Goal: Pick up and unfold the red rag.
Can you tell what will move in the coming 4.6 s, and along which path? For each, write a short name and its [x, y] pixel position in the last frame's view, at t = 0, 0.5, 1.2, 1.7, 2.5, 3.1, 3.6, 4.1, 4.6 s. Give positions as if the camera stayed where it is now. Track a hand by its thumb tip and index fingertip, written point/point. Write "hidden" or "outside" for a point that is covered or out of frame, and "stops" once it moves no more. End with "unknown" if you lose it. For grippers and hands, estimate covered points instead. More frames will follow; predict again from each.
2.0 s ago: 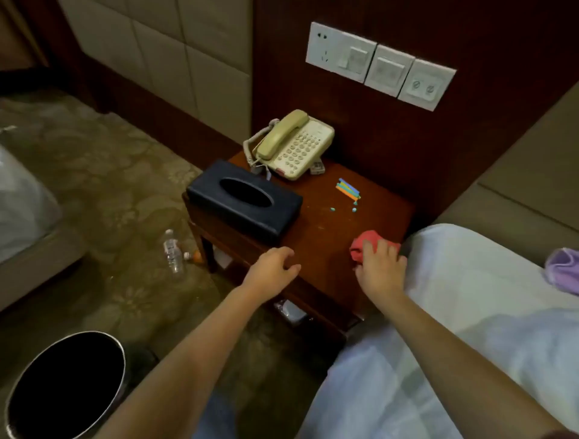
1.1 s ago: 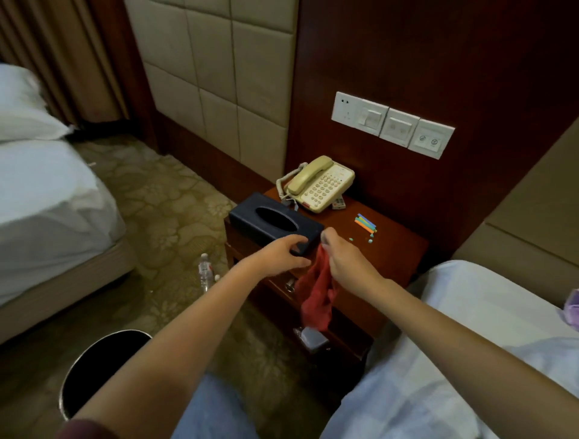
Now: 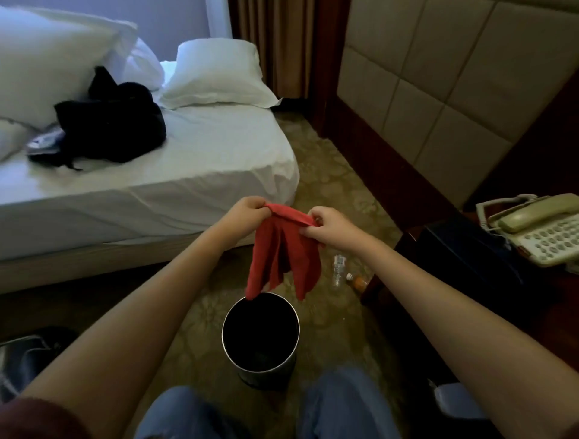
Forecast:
red rag: [284, 248] [268, 205] [272, 240] [292, 243] [277, 251] [267, 258] [272, 246] [276, 246] [280, 240]
left hand: [267, 213]/[270, 220] [273, 183]/[273, 186] [267, 223]/[257, 226] [254, 238]/[247, 243] [281, 225]/[282, 224] [258, 229]/[267, 222] [249, 222]/[251, 218] [263, 226]/[273, 215] [252, 225]/[256, 223]
right hand: [299, 230]/[306, 229] [274, 164]/[272, 170] [285, 207]/[289, 214] [326, 210]/[325, 216] [287, 228]/[278, 229] [271, 237]/[281, 232] [279, 229]/[286, 222] [289, 213]/[295, 215] [308, 209]/[305, 204]

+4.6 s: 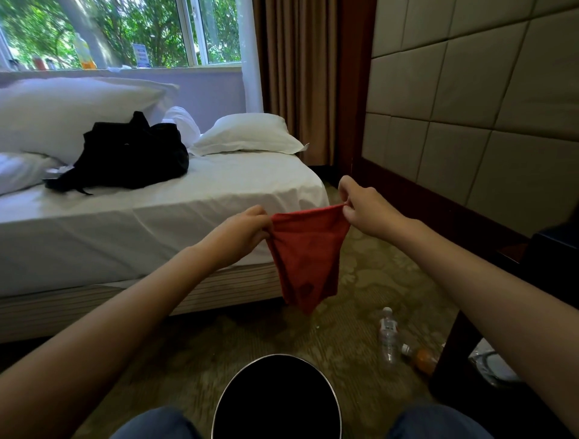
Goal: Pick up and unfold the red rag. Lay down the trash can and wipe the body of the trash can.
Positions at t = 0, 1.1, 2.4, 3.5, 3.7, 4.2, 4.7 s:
red rag: [308, 253] [296, 248] [302, 267] [347, 279] [370, 289] [362, 317] [366, 313]
black trash can with metal rim: [277, 400] [277, 400] [277, 400] [277, 400] [277, 400] [273, 426] [319, 378]
left hand: [268, 231]/[275, 229] [252, 204]/[253, 209] [258, 242]/[265, 236] [300, 282]/[288, 277] [337, 377]/[325, 368] [345, 417]/[336, 406] [328, 343]/[327, 345]
right hand: [346, 207]/[342, 199] [332, 208]/[334, 210] [336, 235]/[331, 238] [342, 250]/[348, 243] [366, 254]/[371, 250] [362, 288]/[365, 286] [369, 287]/[369, 283]

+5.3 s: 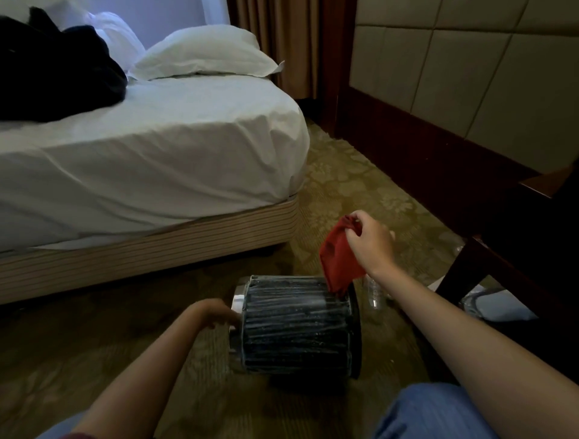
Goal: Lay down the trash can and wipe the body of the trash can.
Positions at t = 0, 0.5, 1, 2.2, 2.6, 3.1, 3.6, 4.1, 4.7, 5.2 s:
red rag: [339, 256] [305, 248] [271, 257] [293, 253] [265, 262] [258, 268] [283, 261] [258, 284] [293, 264] [292, 265]
left hand: [243, 319]/[230, 317] [297, 241]/[286, 205] [284, 227]/[268, 228] [281, 211]/[283, 201] [231, 236]/[232, 234] [227, 247]/[228, 242] [241, 269]/[242, 254] [243, 289]/[240, 293] [240, 293]/[241, 287] [239, 297]/[242, 278]
right hand: [347, 224]/[343, 221] [305, 219]/[300, 210] [290, 219]/[293, 209] [286, 228]/[287, 220] [245, 254]/[243, 250] [247, 260]/[248, 244] [264, 243]/[269, 238] [261, 288]/[249, 277] [256, 290]/[242, 281] [258, 289]/[242, 283]

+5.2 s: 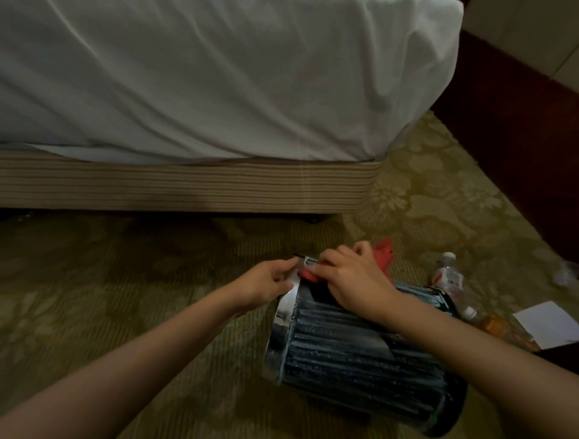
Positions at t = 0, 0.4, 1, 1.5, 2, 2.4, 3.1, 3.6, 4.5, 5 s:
red rag: [381, 258] [374, 267] [377, 261] [379, 267] [382, 270] [380, 280] [435, 292] [450, 301] [417, 329] [462, 322]
left hand: [294, 282]/[299, 255] [293, 281]/[297, 256] [293, 279]/[298, 255] [292, 281]/[297, 255] [292, 280]/[298, 255] [291, 284]/[296, 257] [294, 294]/[303, 262] [295, 302]/[305, 261] [293, 304]/[301, 269] [293, 302]/[303, 260]
right hand: [323, 278]/[300, 263] [317, 299]/[298, 282] [317, 261]/[302, 250] [320, 279]/[301, 263] [327, 286]/[302, 270] [316, 296]/[293, 275] [383, 344]/[354, 311] [395, 348]/[367, 314] [346, 338]/[318, 309] [384, 318]/[360, 299]

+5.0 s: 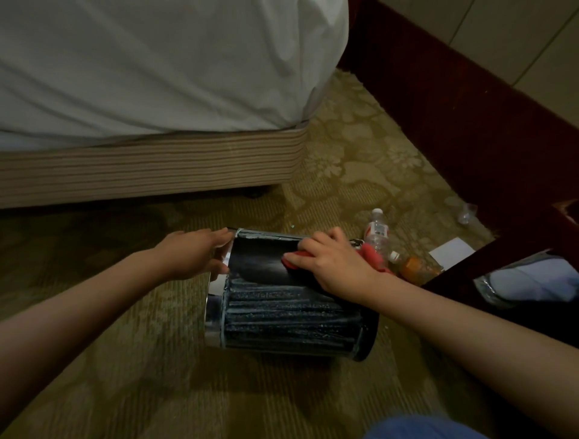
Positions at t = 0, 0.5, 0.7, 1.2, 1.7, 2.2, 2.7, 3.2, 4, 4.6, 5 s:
red rag: [369, 256] [387, 260] [359, 254] [297, 244] [310, 244] [308, 238] [309, 223] [309, 225] [309, 228] [300, 229] [302, 221]
black trash can with metal rim: [291, 295] [291, 296] [293, 297] [294, 296] [291, 298] [293, 294] [293, 285] [293, 284] stops
left hand: [228, 266]/[235, 228] [227, 270]/[235, 228] [228, 269]/[236, 228] [227, 270]/[233, 227] [226, 266]/[235, 225] [228, 263]/[235, 224] [230, 251]/[237, 218] [229, 268]/[236, 218] [230, 260]/[235, 213] stops
right hand: [309, 265]/[287, 253] [333, 268]/[310, 254] [299, 263]/[274, 252] [304, 256]/[284, 242] [238, 259]/[228, 250] [237, 241]/[229, 238] [241, 223]/[232, 219] [240, 227]/[231, 223] [239, 224]/[229, 220] [233, 242]/[223, 237] [233, 221]/[222, 215]

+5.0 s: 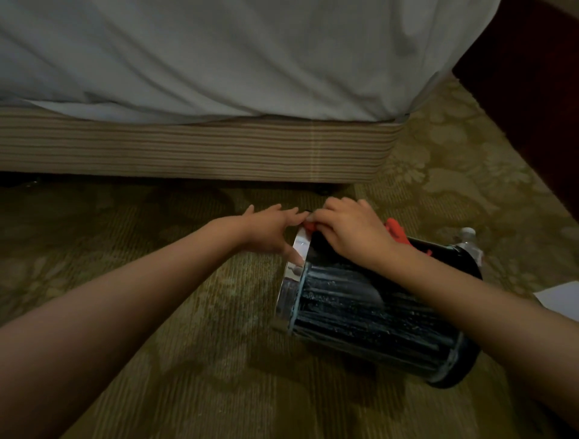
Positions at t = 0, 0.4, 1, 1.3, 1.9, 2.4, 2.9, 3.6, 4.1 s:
red rag: [396, 233] [411, 239] [411, 240] [410, 254] [443, 250] [430, 254] [412, 233] [410, 228] [403, 235]
left hand: [304, 260]/[311, 209] [303, 256]/[309, 207] [305, 250]/[311, 206] [303, 254]/[310, 207] [302, 252]/[310, 207] [304, 251]/[310, 205] [302, 256]/[310, 206] [301, 248]/[311, 207] [302, 246]/[310, 208]
right hand: [314, 220]/[301, 211] [328, 223]/[317, 213] [330, 235]/[318, 232] [334, 282]/[316, 273] [357, 236]/[343, 227] [349, 267]/[333, 261] [330, 212]/[318, 205] [329, 216]/[317, 206] [325, 245]/[311, 240]

